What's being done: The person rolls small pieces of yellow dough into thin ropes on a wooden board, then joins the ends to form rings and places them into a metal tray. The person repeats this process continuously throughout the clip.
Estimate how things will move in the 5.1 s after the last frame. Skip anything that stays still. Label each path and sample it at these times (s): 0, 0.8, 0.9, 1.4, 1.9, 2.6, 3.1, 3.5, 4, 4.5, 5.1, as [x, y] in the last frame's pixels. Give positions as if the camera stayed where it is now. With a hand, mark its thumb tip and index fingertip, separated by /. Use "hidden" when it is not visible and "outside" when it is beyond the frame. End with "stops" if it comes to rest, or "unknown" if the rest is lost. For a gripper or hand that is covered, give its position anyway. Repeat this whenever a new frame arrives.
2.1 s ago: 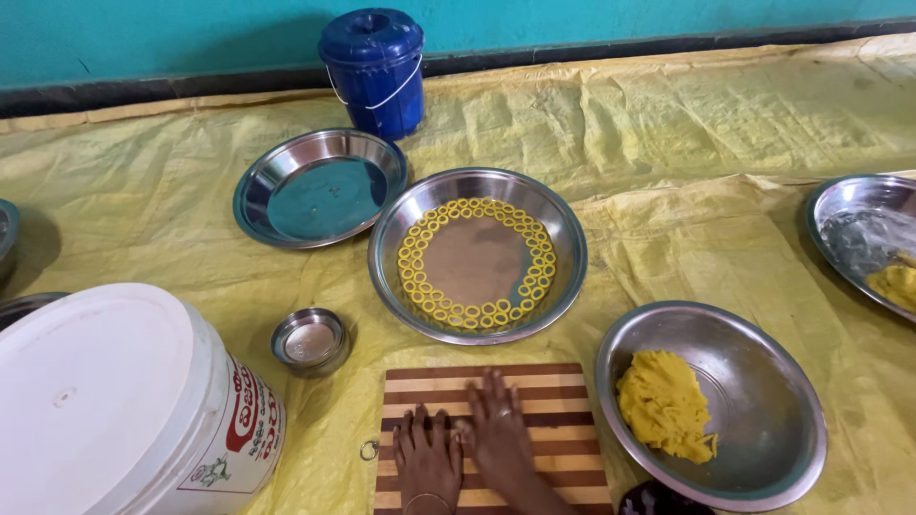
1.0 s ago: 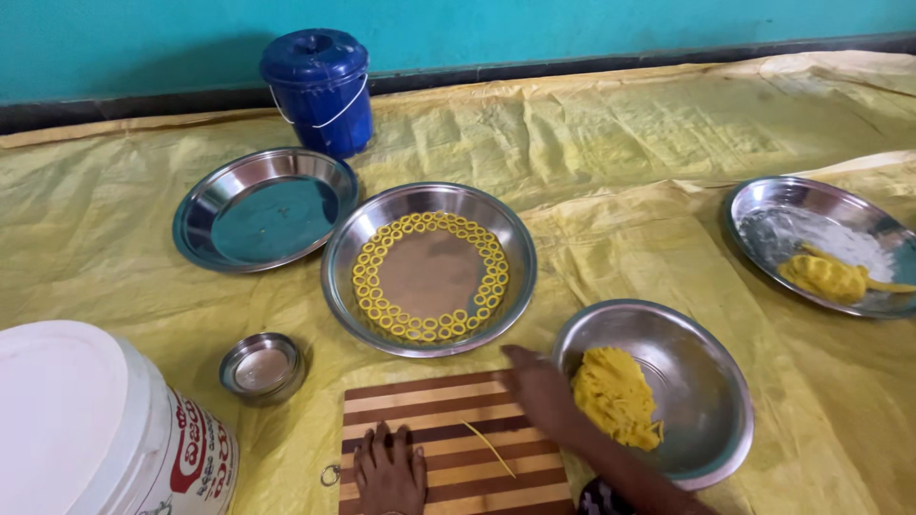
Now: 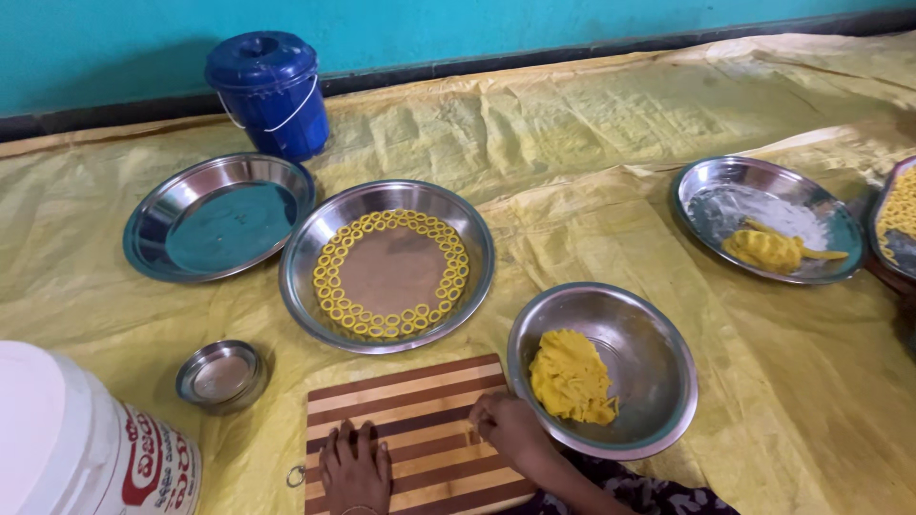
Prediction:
small piece of yellow dough (rope/ring): [450, 426] [449, 430] [449, 430] [449, 430] [459, 431] [478, 431] [482, 428] [474, 422] [488, 441] hidden hidden
right hand: [484, 429]/[478, 423] [547, 380]/[547, 370] [562, 389]/[564, 372] [524, 390]/[521, 383] [477, 422]/[468, 414] [486, 433]/[490, 425] [493, 418]/[487, 417] [481, 431]/[476, 410] [493, 430]/[494, 426] [457, 398]/[465, 367] [470, 387]/[475, 349]

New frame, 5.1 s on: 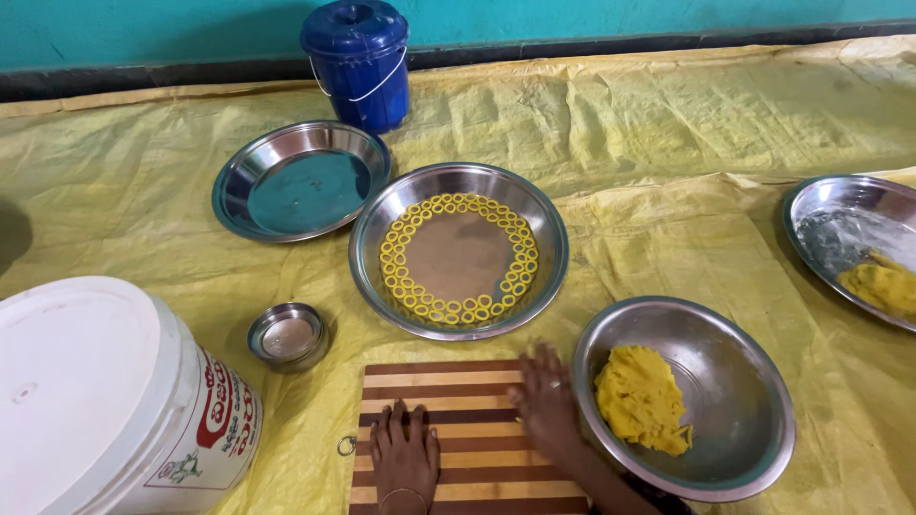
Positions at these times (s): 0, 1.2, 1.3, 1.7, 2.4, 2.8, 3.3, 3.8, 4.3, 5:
right hand: [519, 386]/[529, 347] [501, 390]/[516, 351] [463, 428]/[474, 387] [500, 368]/[513, 334] [492, 375]/[507, 344] [456, 430]/[458, 401] [505, 378]/[518, 345] [506, 370]/[520, 337] [453, 413]/[469, 374] [454, 410]/[471, 373]

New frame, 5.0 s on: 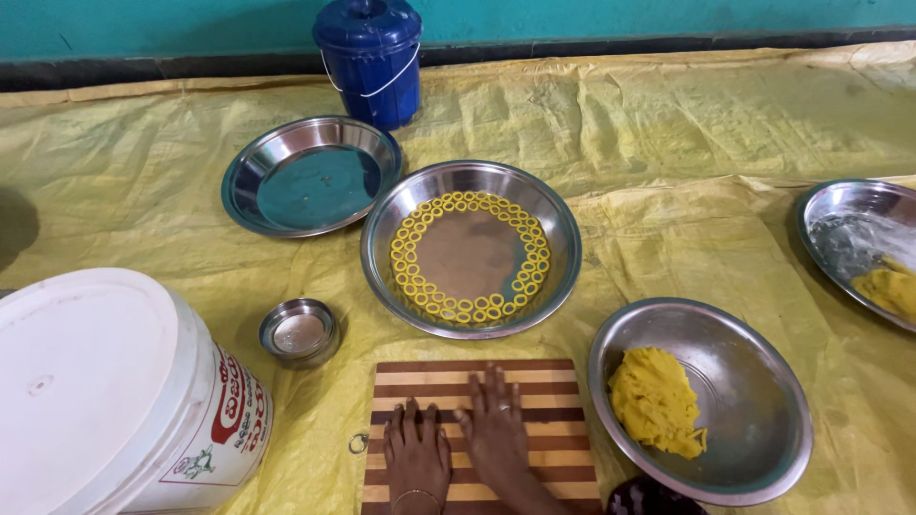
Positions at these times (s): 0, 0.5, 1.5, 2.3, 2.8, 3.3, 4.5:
small piece of yellow dough (rope/ring): hidden [499, 418] hidden [524, 424] [507, 394] [506, 399] [509, 409]
left hand: [441, 431]/[430, 405] [443, 430]/[433, 406] [445, 430]/[434, 404] [445, 427]/[435, 404] [431, 409]/[431, 388] [475, 376]/[477, 372] [509, 404]/[508, 403]
right hand: [461, 409]/[478, 373] [500, 373]/[524, 343] [479, 400]/[497, 366] [513, 360]/[534, 328] [525, 423]/[529, 406] [524, 408]/[525, 404] [520, 415]/[519, 401]

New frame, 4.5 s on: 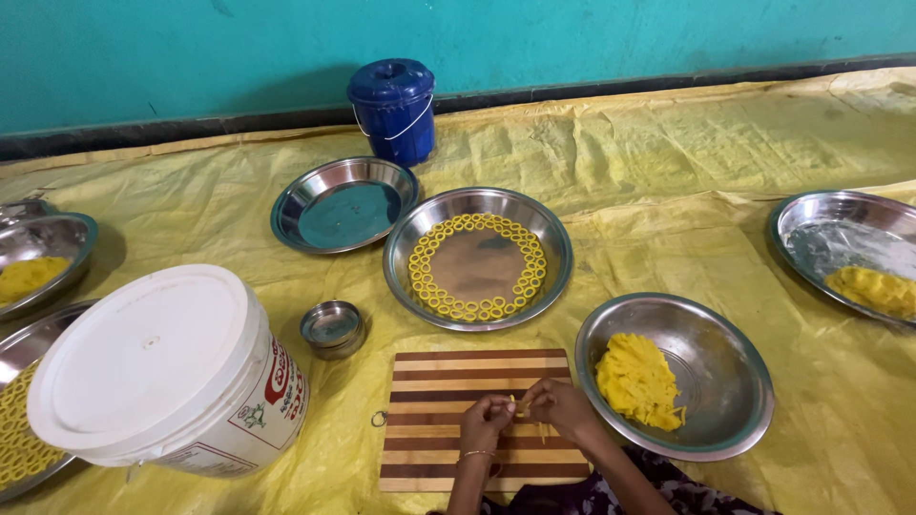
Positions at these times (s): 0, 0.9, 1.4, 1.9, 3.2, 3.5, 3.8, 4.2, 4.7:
small piece of yellow dough (rope/ring): [517, 408] [526, 413] [516, 408] [515, 407] [514, 411] [516, 403] [515, 392] [521, 331] [538, 372]
left hand: [516, 402]/[516, 401] [518, 414]/[517, 405] [508, 406]/[511, 405] [519, 411]/[518, 399] [513, 400]/[513, 397] [511, 400]/[509, 398] [508, 388]/[503, 385] [493, 410]/[470, 372] [493, 403]/[464, 364]
right hand: [527, 413]/[526, 401] [530, 410]/[529, 400] [623, 361]/[614, 352] [604, 370]/[593, 351] [520, 407]/[509, 399] [528, 404]/[519, 393] [521, 389]/[515, 381] [522, 330]/[519, 325] [544, 369]/[541, 362]

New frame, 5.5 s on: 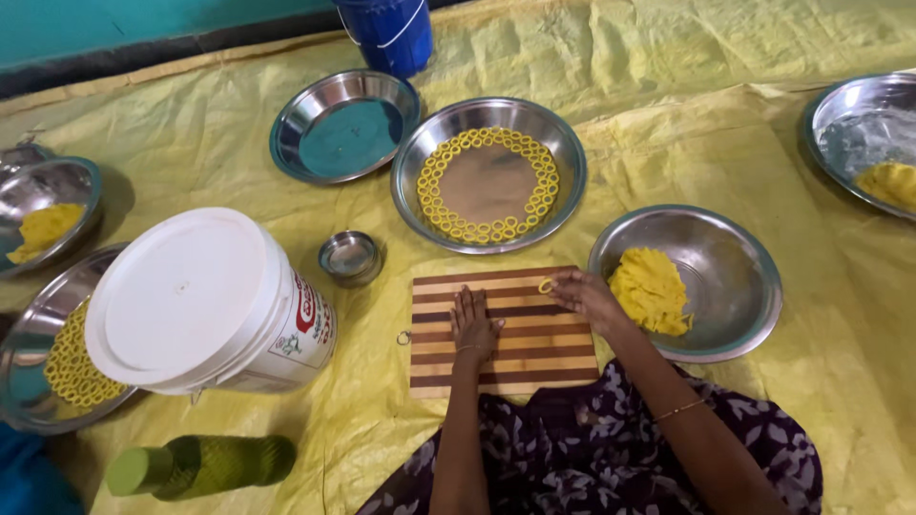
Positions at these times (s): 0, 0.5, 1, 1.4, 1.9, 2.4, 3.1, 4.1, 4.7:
small piece of yellow dough (rope/ring): [547, 286] [546, 287] [549, 277] [550, 276] [561, 268] [572, 262] [547, 245] [528, 213] hidden
left hand: [509, 311]/[480, 274] [510, 313]/[480, 275] [510, 313]/[480, 276] [510, 310]/[479, 273] [509, 311]/[480, 275] [511, 313]/[482, 279] [521, 324]/[482, 285] [528, 346]/[486, 298] [524, 343]/[483, 297]
right hand: [553, 279]/[548, 274] [550, 281]/[548, 275] [554, 270]/[547, 265] [554, 265]/[550, 257] [564, 260]/[560, 253] [579, 257]/[573, 250] [554, 240]/[547, 234] [524, 206]/[513, 199] [525, 216]/[522, 197]

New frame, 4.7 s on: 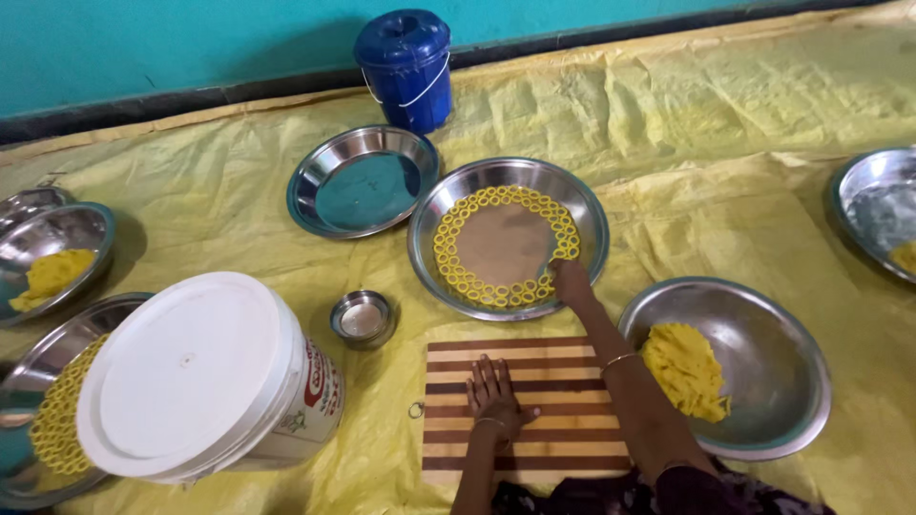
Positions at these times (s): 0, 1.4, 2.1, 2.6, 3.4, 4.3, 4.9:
left hand: [540, 409]/[496, 356] [545, 412]/[501, 359] [538, 395]/[493, 340] [628, 389]/[624, 354] [609, 395]/[621, 373] [610, 398]/[630, 373] [612, 399]/[632, 369]
right hand: [543, 276]/[539, 255] [547, 274]/[526, 250] [710, 334]/[702, 319] [678, 357]/[689, 349] [657, 321]/[654, 305] [672, 364]/[677, 357] [676, 371]/[672, 354]

